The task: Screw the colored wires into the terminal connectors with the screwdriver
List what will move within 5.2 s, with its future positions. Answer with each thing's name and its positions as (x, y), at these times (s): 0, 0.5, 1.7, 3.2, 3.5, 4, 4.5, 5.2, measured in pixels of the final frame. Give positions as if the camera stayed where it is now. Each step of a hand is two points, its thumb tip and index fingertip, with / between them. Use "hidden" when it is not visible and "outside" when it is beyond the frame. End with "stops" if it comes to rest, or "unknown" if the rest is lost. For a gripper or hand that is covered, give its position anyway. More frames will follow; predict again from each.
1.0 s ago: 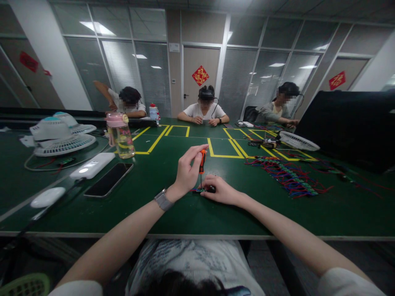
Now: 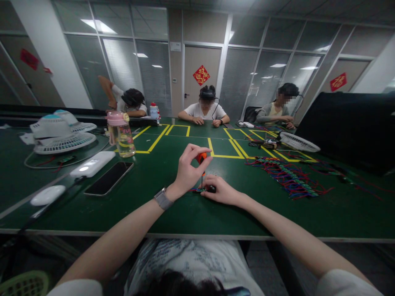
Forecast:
left hand: (210, 158)/(211, 153) (206, 154)/(211, 146) (205, 155)/(211, 151) (201, 151)/(212, 148) (203, 152)/(211, 146) (206, 153)/(209, 149) (203, 151)/(208, 144) (201, 152)/(208, 145)

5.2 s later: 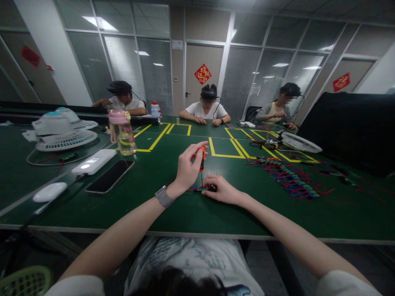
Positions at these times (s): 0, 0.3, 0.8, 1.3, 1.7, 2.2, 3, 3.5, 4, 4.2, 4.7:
left hand: (202, 151)/(209, 144) (207, 152)/(211, 150) (204, 151)/(208, 147) (201, 150)/(210, 145) (208, 153)/(211, 151) (208, 153)/(213, 147) (212, 155)/(213, 150) (207, 153)/(210, 144) (206, 152)/(211, 142) (211, 156)/(213, 150) (207, 154)/(211, 146)

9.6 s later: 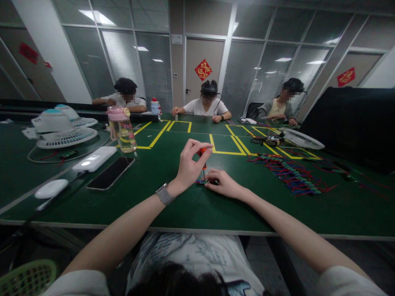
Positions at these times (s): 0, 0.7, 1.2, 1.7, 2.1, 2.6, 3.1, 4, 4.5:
left hand: (209, 149)/(213, 147) (203, 148)/(213, 144) (207, 149)/(212, 145) (207, 150)/(214, 141) (208, 150)/(214, 144) (209, 151)/(215, 144) (209, 151)/(215, 145) (208, 151)/(214, 139) (205, 149)/(212, 138)

